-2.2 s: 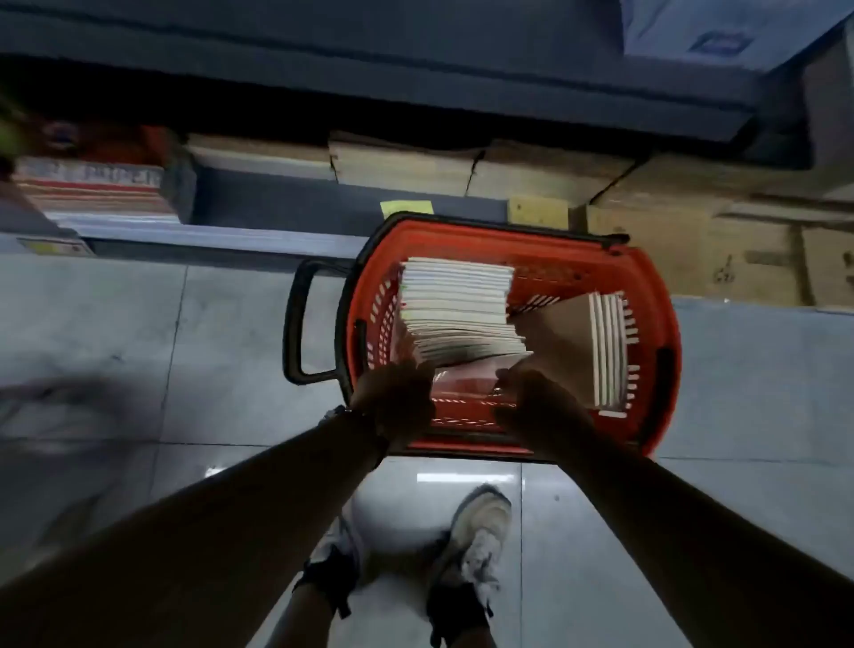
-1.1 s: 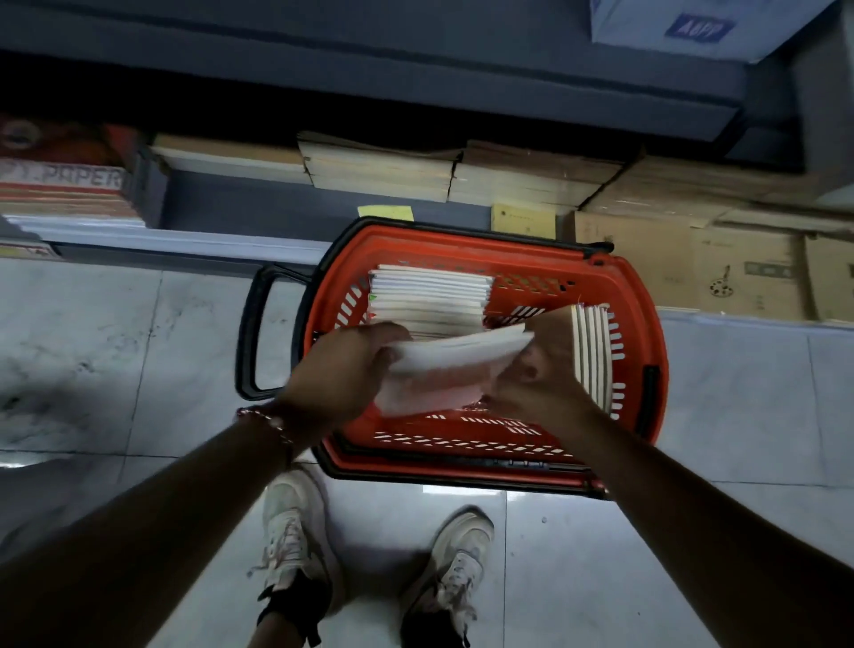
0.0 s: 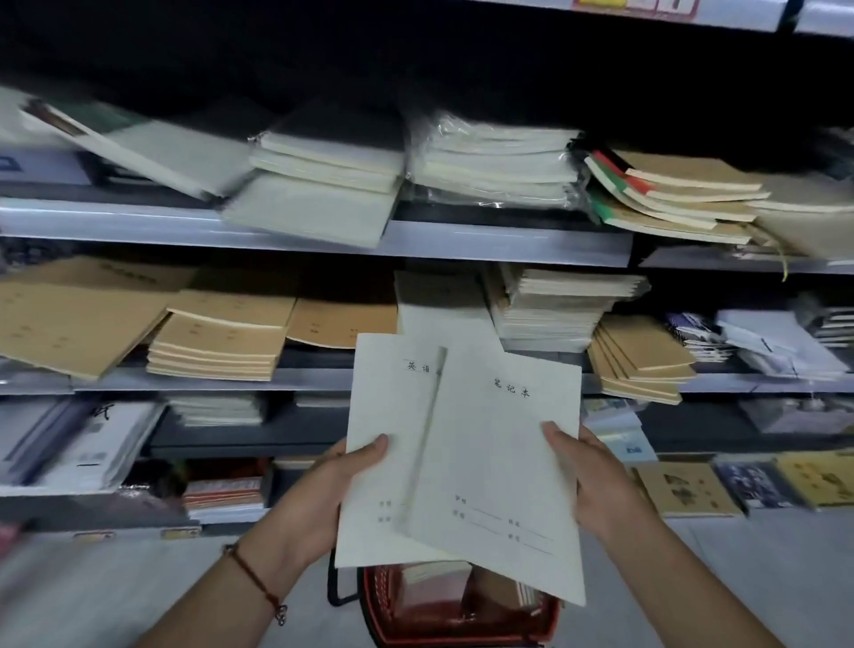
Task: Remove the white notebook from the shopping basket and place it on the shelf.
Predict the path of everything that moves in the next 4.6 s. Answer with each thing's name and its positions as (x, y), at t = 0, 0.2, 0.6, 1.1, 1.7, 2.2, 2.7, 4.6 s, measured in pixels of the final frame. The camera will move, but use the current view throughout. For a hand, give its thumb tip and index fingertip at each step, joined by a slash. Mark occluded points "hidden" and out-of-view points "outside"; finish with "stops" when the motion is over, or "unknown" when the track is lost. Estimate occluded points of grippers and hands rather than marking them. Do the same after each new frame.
white notebook: (496, 468) (503, 492) (448, 476) (460, 448) (504, 456) (495, 463) (455, 397) hidden
white notebook: (391, 448) (388, 437) (393, 353) (383, 352) (432, 311) (439, 313) (440, 280) hidden
left hand: (390, 445)/(408, 437) (381, 430)/(397, 424) (399, 380)/(409, 376) (382, 389)/(390, 389) (407, 327)/(408, 331) (422, 362)/(415, 335) (408, 424)/(405, 405) (411, 590)/(411, 577)
right hand: (540, 425)/(531, 418) (537, 450)/(527, 446) (484, 428)/(477, 426) (486, 395)/(484, 386) (535, 405)/(526, 400) (525, 408)/(518, 403) (480, 338)/(475, 339) (457, 587)/(457, 569)

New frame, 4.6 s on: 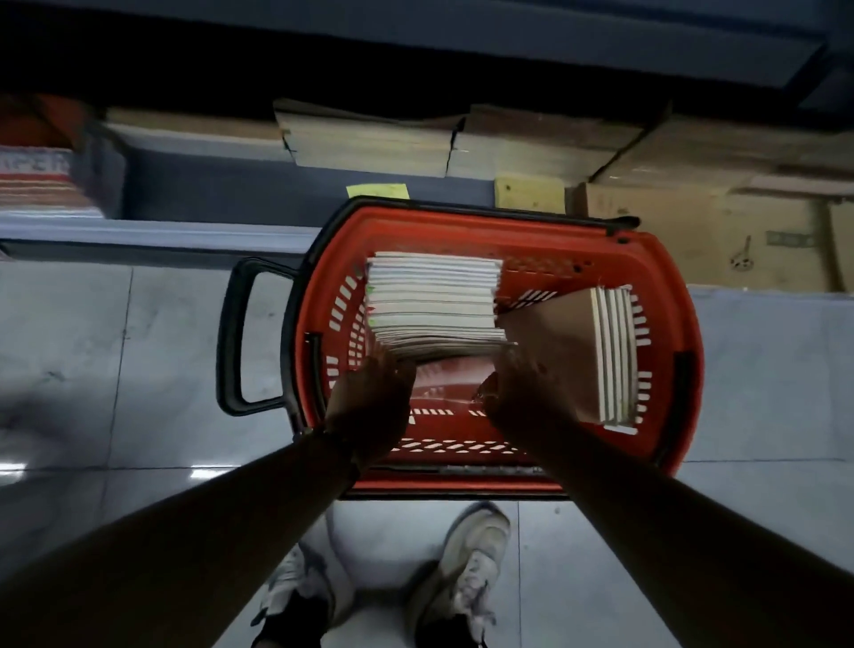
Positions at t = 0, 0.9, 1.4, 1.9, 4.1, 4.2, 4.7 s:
white notebook: (451, 377) (469, 381) hidden hidden hidden hidden hidden
white notebook: hidden hidden hidden hidden (457, 377) (453, 381) (475, 369)
left hand: (399, 392)/(401, 368) (402, 386)/(418, 354) unknown
right hand: (490, 393)/(491, 361) (504, 396)/(528, 345) unknown

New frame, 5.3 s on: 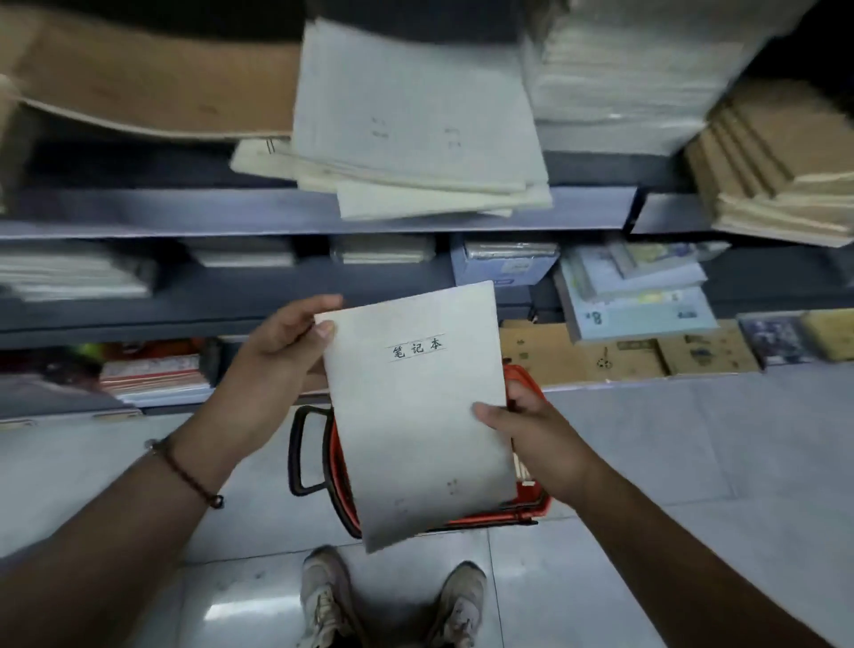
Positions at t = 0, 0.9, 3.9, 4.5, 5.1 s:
white notebook: (416, 412) (367, 71) hidden hidden (418, 17)
white notebook: hidden (367, 636) (421, 468) (415, 427) (376, 436)
left hand: (328, 325)/(342, 301) (263, 188)/(279, 152) (387, 462)/(399, 452) (391, 414)/(402, 404) (374, 431)/(382, 383)
right hand: (477, 412)/(466, 389) (470, 215)/(477, 161) (447, 483)/(448, 464) (462, 412)/(454, 402) (503, 374)/(503, 339)

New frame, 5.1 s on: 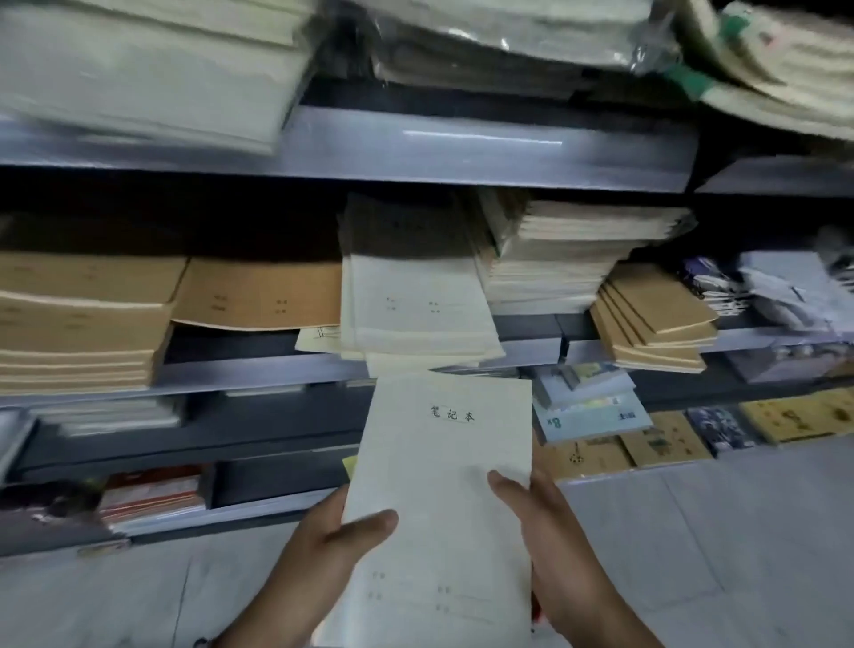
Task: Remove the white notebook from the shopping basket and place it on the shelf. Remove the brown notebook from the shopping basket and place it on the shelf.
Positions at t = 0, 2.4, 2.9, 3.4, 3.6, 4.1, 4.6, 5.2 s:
white notebook: (440, 514) hidden hidden hidden hidden (423, 279) stops
brown notebook: (407, 565) (407, 565) (407, 565) (420, 579) (426, 569) (432, 556) (465, 554) (267, 456)
right hand: (482, 482)/(480, 458) (439, 611)/(438, 595) (423, 585)/(429, 558) (438, 582)/(439, 580) (445, 576)/(449, 556) (462, 547)/(455, 529) (519, 514)/(500, 496) (345, 515)/(342, 478)

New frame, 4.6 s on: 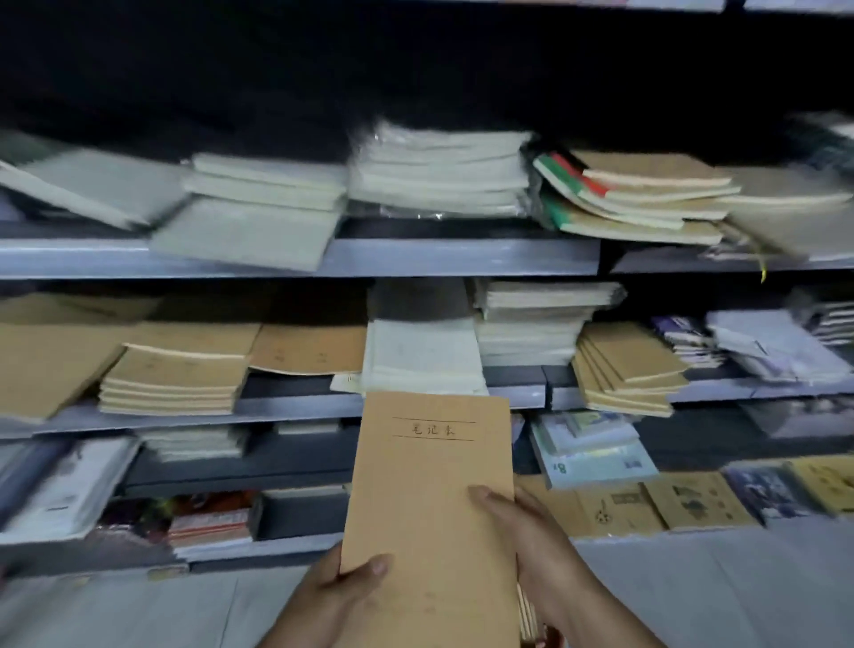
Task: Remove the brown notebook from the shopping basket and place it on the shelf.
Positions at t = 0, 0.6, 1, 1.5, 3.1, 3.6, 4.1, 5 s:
brown notebook: (432, 528) (298, 449) (268, 366) (299, 326) hidden hidden hidden (310, 337)
brown notebook: (423, 602) (423, 602) (423, 602) (423, 602) (423, 602) (430, 606) (433, 609) (383, 522)
left hand: (398, 558)/(396, 528) (262, 472)/(271, 465) (221, 393)/(229, 386) (257, 331)/(262, 323) unknown
right hand: (471, 501)/(461, 490) (349, 489)/(349, 467) (312, 395)/(315, 386) (328, 346)/(343, 316) (437, 611)/(440, 598) (447, 609)/(450, 602) (458, 617)/(471, 603) (413, 500)/(416, 488)

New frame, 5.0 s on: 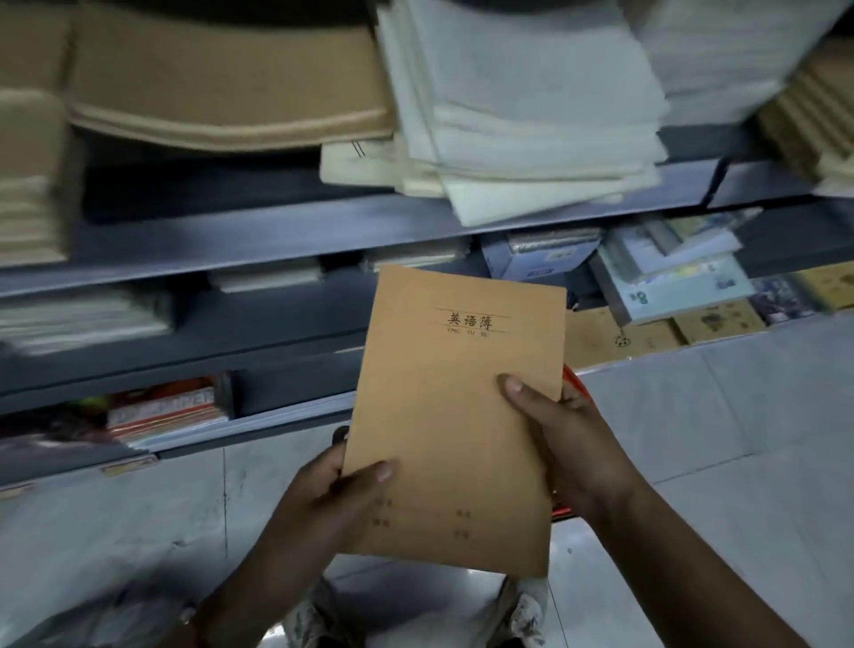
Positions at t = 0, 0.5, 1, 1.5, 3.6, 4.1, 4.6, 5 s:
brown notebook: (454, 421) (380, 495) outside (226, 14) hidden hidden (227, 25) (227, 25)
brown notebook: (453, 463) (453, 463) (453, 463) (453, 463) (461, 460) (476, 447) (539, 488) (356, 507)
left hand: (396, 457)/(399, 443) (207, 601)/(242, 485) outside (107, 53)/(126, 3) unknown
right hand: (508, 384)/(503, 363) (415, 508)/(443, 438) (351, 60)/(354, 23) (303, 36)/(376, 8) (484, 464)/(481, 446) (504, 455)/(500, 446) (600, 449)/(576, 420) (530, 418)/(502, 344)

